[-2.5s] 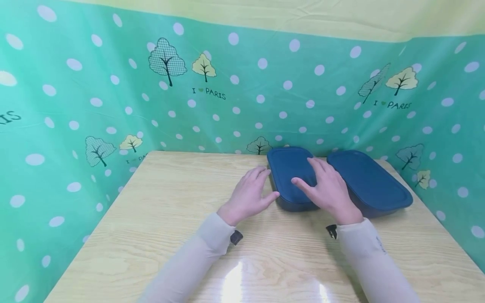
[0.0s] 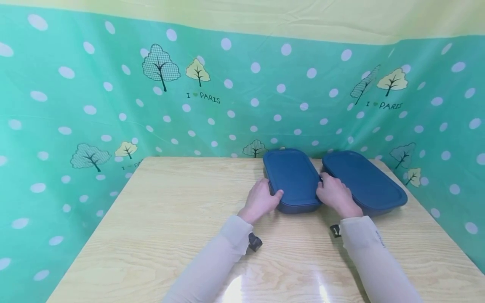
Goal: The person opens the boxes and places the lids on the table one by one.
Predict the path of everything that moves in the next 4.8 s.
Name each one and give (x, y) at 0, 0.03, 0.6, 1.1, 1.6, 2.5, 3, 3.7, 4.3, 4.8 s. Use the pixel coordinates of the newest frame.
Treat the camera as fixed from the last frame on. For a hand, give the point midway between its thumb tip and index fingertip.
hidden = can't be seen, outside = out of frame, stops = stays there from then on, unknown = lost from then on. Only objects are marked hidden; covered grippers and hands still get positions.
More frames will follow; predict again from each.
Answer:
dark blue plastic box: (298, 210) (298, 209) (298, 210) (296, 210) (295, 210) (292, 211) (291, 211) (287, 211) (284, 211) (279, 211)
dark blue box lid: (292, 175) (292, 175) (293, 176) (293, 176) (293, 177) (289, 176) (288, 178) (285, 178) (281, 178) (278, 178)
left hand: (273, 187) (273, 187) (272, 187) (271, 187) (271, 186) (266, 188) (265, 187) (263, 187) (258, 187) (253, 187)
right hand: (319, 179) (319, 179) (320, 179) (319, 179) (318, 179) (313, 181) (312, 181) (309, 182) (305, 182) (300, 183)

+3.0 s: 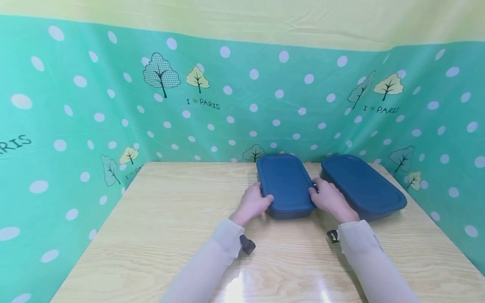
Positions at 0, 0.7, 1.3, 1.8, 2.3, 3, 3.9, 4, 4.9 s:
dark blue plastic box: (290, 215) (287, 214) (283, 214) (279, 215) (275, 215) (272, 215) (268, 215) (268, 215) (261, 215)
dark blue box lid: (285, 181) (283, 181) (279, 181) (275, 181) (272, 181) (270, 182) (267, 181) (265, 181) (259, 182)
left hand: (264, 191) (262, 191) (257, 191) (253, 190) (250, 190) (246, 190) (242, 189) (241, 190) (235, 189)
right hand: (311, 185) (308, 185) (304, 185) (299, 186) (297, 187) (294, 188) (290, 187) (289, 187) (281, 188)

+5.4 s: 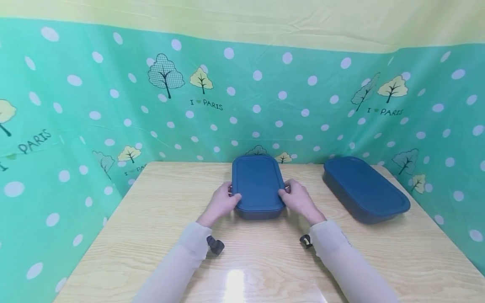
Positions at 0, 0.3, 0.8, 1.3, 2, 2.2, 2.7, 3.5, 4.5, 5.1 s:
dark blue plastic box: (259, 215) (257, 215) (254, 215) (251, 214) (248, 214) (246, 214) (242, 214) (240, 214) (236, 213) (235, 213)
dark blue box lid: (258, 182) (256, 182) (252, 181) (250, 181) (247, 181) (245, 181) (242, 181) (239, 181) (235, 180) (235, 180)
left hand: (233, 189) (231, 189) (227, 188) (225, 188) (221, 187) (219, 187) (217, 188) (214, 187) unknown
right hand: (280, 189) (278, 188) (274, 188) (271, 188) (267, 187) (266, 187) (262, 187) (260, 187) (255, 186) (255, 184)

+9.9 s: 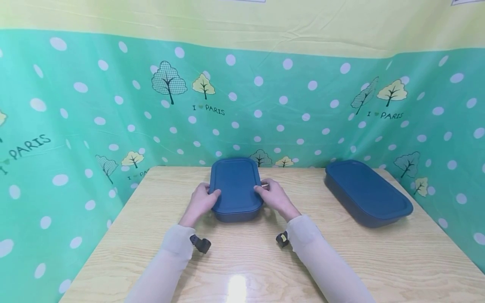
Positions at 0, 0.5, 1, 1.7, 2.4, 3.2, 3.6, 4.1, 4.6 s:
left hand: (211, 189) (211, 189) (210, 188) (210, 188) (210, 188) (210, 189) (214, 189) (221, 192) (230, 198)

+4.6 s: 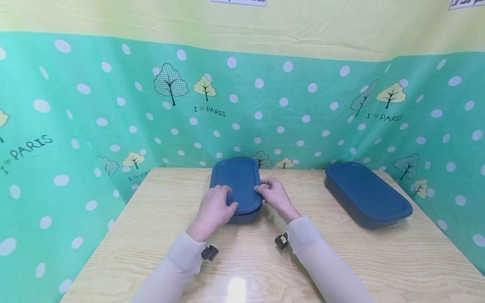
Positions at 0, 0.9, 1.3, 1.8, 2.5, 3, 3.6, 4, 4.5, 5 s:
left hand: (230, 199) (235, 212) (235, 213) (234, 213) (235, 213) (233, 213) (231, 212) (228, 213) (225, 212) (224, 211)

